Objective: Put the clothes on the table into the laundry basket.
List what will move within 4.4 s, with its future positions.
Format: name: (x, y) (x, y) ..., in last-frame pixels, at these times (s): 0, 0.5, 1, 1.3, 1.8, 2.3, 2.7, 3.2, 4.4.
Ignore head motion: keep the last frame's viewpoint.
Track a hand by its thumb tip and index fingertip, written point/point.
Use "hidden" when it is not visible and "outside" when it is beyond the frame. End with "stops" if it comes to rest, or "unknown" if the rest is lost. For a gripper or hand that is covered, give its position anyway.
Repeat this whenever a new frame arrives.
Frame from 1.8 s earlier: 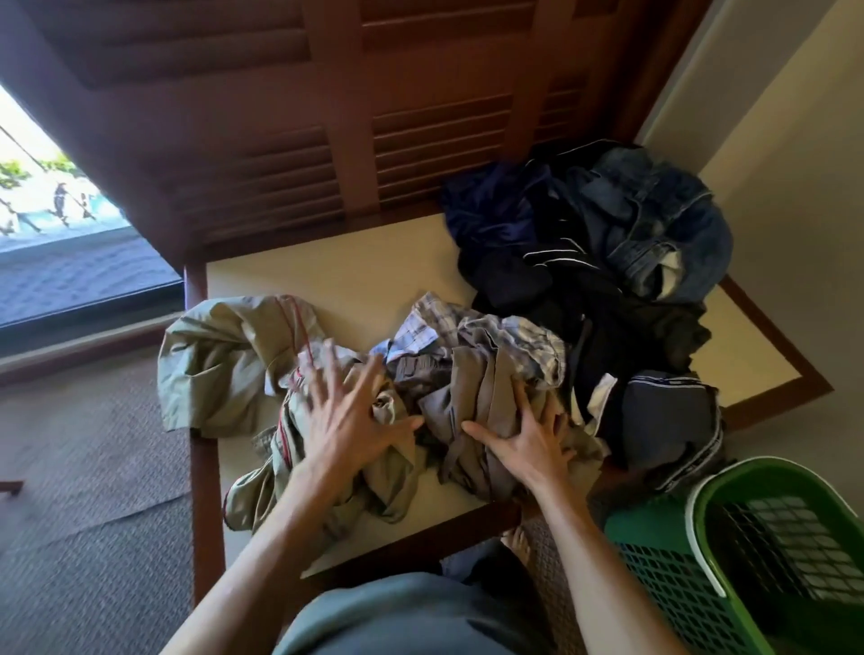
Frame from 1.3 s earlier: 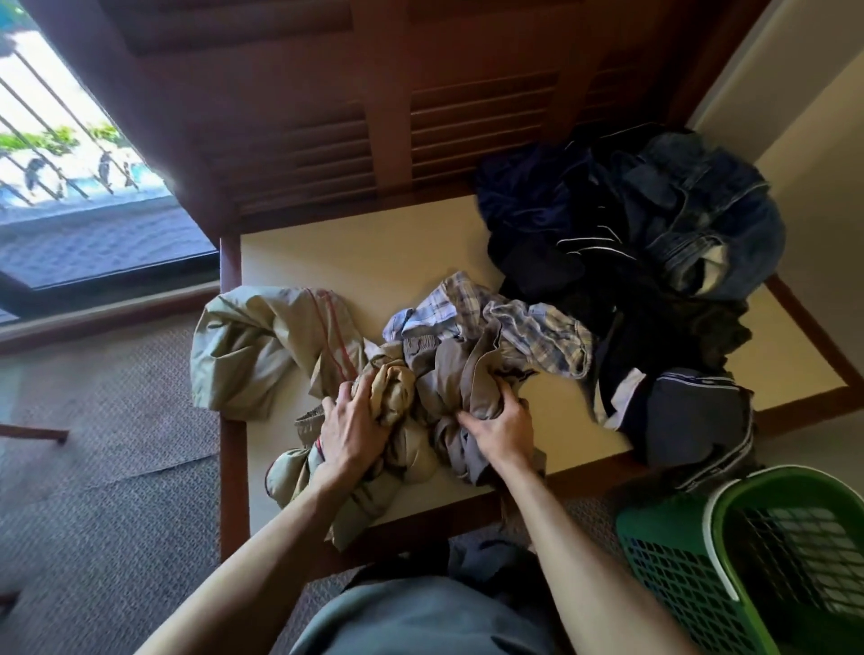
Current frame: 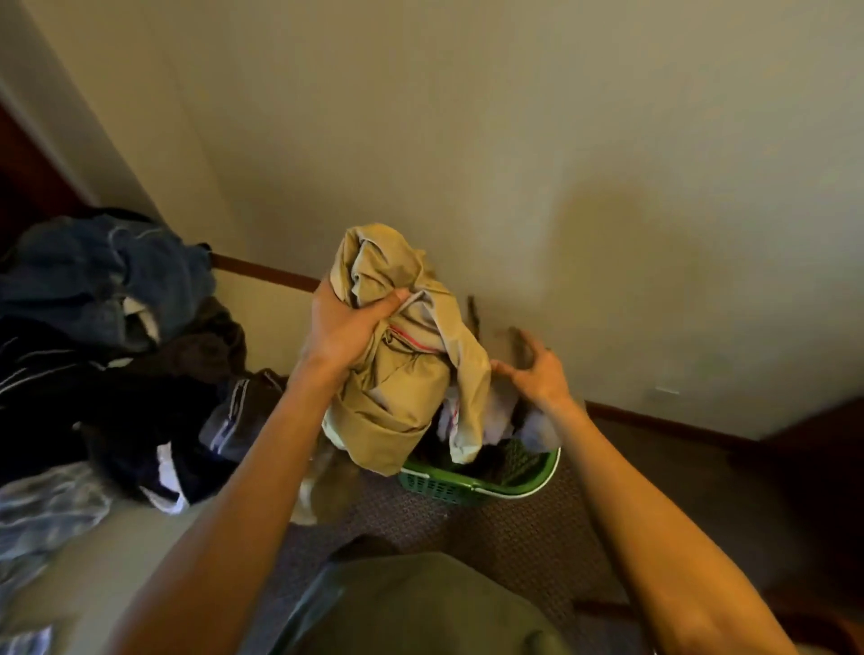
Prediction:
khaki jacket with red trim: (398, 351) (483, 355) (470, 429) (470, 429) (470, 429) (470, 429) (470, 429) (470, 429) hidden
light brown garment: (497, 398) (434, 429) (427, 356) hidden hidden hidden hidden hidden hidden
blue and white plaid garment: (41, 527) (41, 527) (41, 527) (41, 527) (41, 527) outside outside outside outside
dark gray pants with striped tape: (223, 385) (223, 385) (223, 385) (223, 385) (235, 407) (174, 443) (144, 423) (59, 491) (59, 491)
left hand: (406, 296)/(370, 266) (493, 287)/(452, 278) (431, 359)/(415, 365) (372, 384)/(362, 390) (151, 437)/(147, 435) (50, 578)/(26, 535) outside outside outside
right hand: (487, 360)/(521, 334) (547, 377)/(548, 380) (520, 388)/(514, 390) (449, 397)/(441, 400) (237, 422)/(266, 387) (61, 560)/(80, 502) (82, 497)/(88, 454) outside outside

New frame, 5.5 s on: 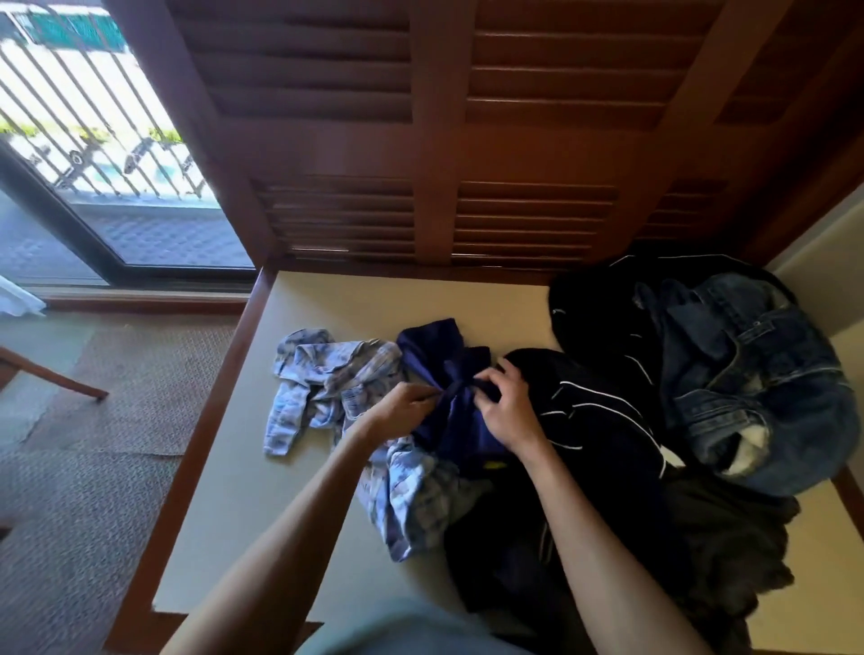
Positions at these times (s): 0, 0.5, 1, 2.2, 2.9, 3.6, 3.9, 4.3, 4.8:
blue and white plaid garment: (358, 419) (344, 420) (360, 422) (326, 455) (334, 469) (395, 469) (552, 511) outside outside
shiny royal blue garment: (450, 392) (453, 393) (478, 400) (448, 469) (435, 479) (468, 467) (643, 562) outside outside
left hand: (428, 403)/(438, 409) (394, 473)/(365, 391) (354, 411)/(354, 367) (374, 443)/(348, 386) (360, 477)/(339, 417) (403, 482)/(382, 420) (615, 613)/(580, 492) outside outside
right hand: (471, 398)/(472, 392) (465, 422)/(469, 408) (457, 437)/(462, 431) (436, 398)/(438, 388) (384, 515)/(392, 474) (447, 485)/(464, 467) (634, 600)/(653, 598) outside outside

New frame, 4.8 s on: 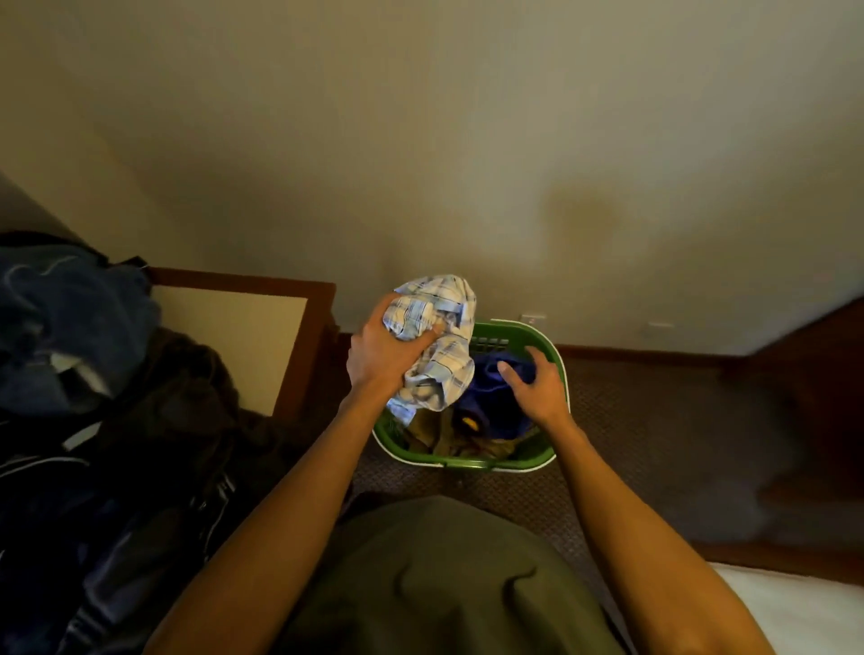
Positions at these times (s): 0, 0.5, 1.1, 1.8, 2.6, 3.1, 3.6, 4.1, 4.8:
blue and white plaid garment: (432, 340) (417, 406) stops
dark gray pants with striped tape: (169, 466) (169, 466) (200, 492) (45, 628) (45, 628) (45, 628) (67, 652) outside outside
navy jacket with white piping: (41, 500) (41, 500) (18, 556) outside outside outside outside outside outside
left hand: (440, 325)/(396, 295) (409, 352)/(382, 343) (175, 512)/(124, 496) outside outside outside outside outside outside
right hand: (497, 365)/(523, 353) (491, 385)/(505, 381) (228, 467)/(247, 437) (17, 597)/(46, 539) outside outside outside/(108, 522) outside (75, 621)/(32, 625)

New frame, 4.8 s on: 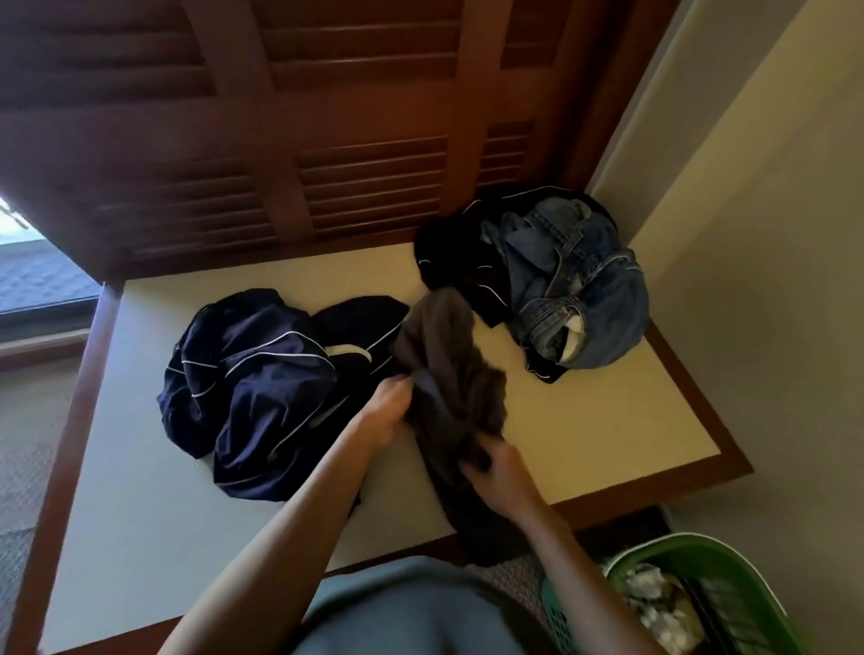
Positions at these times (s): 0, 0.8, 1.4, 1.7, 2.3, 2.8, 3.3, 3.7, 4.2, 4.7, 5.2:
dark gray pants with striped tape: (456, 398) (500, 374) (450, 402) (451, 411) (444, 399) (441, 397) (452, 436) (570, 545) outside outside outside
navy jacket with white piping: (277, 392) (277, 392) (277, 392) (281, 383) (290, 389) (296, 409) (315, 406) (402, 423) (692, 623) outside outside
left hand: (418, 391)/(434, 393) (501, 351)/(495, 353) (446, 408)/(418, 392) (374, 355)/(347, 313) (315, 360)/(301, 332) (270, 403)/(237, 348) (340, 397)/(317, 366) (520, 457)/(515, 388) outside outside outside/(743, 649)
right hand: (461, 464)/(450, 436) (526, 368)/(535, 347) (468, 379)/(482, 355) (413, 401)/(457, 361) (410, 386)/(439, 348) (411, 384)/(442, 349) (445, 422)/(472, 402) (607, 555)/(636, 542) outside outside outside

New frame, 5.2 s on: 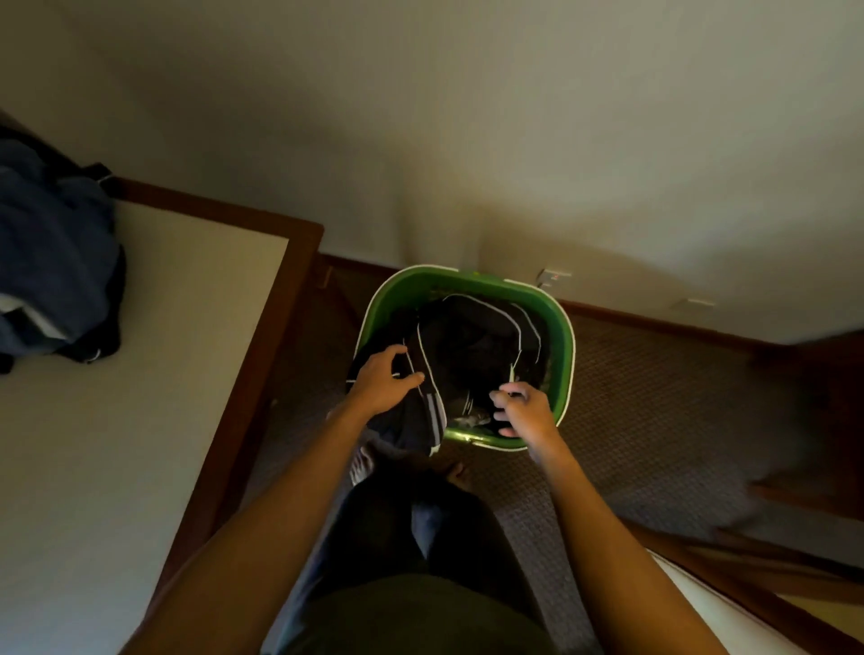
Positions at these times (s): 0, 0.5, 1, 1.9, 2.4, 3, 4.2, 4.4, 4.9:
navy jacket with white piping: (452, 371) (452, 358) (448, 367) (463, 354) (460, 369) (441, 348) hidden hidden hidden
black pants with white piping: (95, 338) (95, 338) (95, 338) (95, 338) (95, 338) (95, 338) (95, 338) outside outside
blue denim jeans: (51, 250) hidden hidden hidden hidden hidden outside (9, 251) (42, 255)
left hand: (422, 377)/(405, 350) (380, 428)/(394, 386) (401, 381)/(403, 359) (439, 381)/(435, 329) (441, 381)/(444, 346) (420, 348)/(408, 326) outside outside outside
right hand: (494, 393)/(497, 390) (407, 450)/(410, 407) (447, 387)/(456, 373) (450, 372)/(484, 339) (443, 370)/(472, 344) (433, 341)/(453, 325) outside outside (28, 250)/(20, 199)

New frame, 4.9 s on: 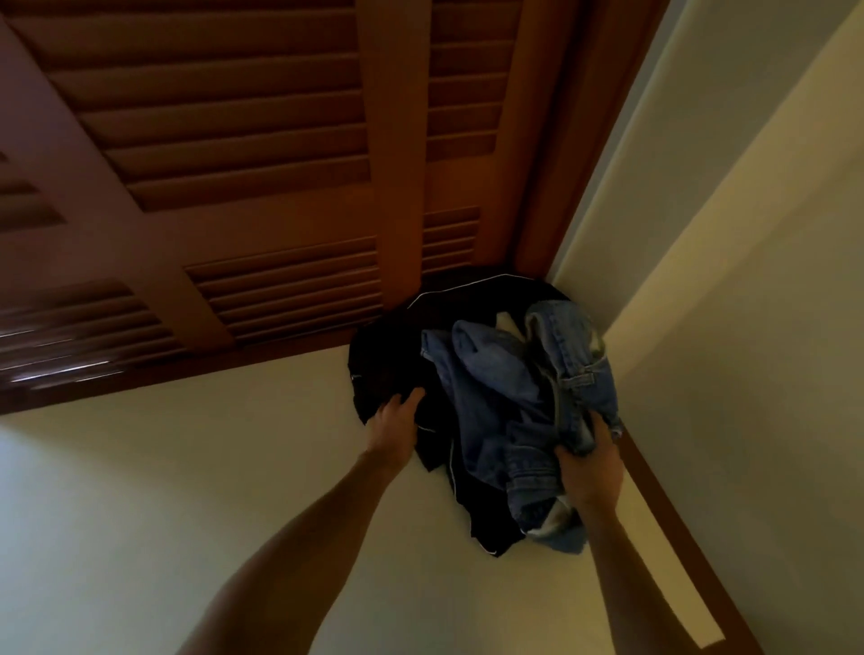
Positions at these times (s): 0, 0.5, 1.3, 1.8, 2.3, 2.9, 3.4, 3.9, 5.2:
black pants with white piping: (398, 371) (282, 518) (251, 562) (178, 540) (195, 488) (187, 510) outside (159, 645) (154, 640)
blue denim jeans: (527, 412) (481, 533) (457, 515) (481, 505) (487, 496) (487, 496) (487, 496) (487, 496) (501, 511)
left hand: (409, 425)/(419, 393) (201, 534)/(210, 516) outside/(207, 607) (105, 629)/(94, 565) (224, 552)/(178, 505) (191, 541)/(138, 492) outside (182, 596)/(162, 558) (492, 545)/(469, 489)
right hand: (559, 446)/(590, 414) (540, 588)/(549, 557) (452, 570)/(494, 503) (506, 519)/(531, 481) (271, 425)/(328, 365) (225, 532)/(234, 502) outside (265, 631)/(283, 573) (495, 554)/(558, 492)

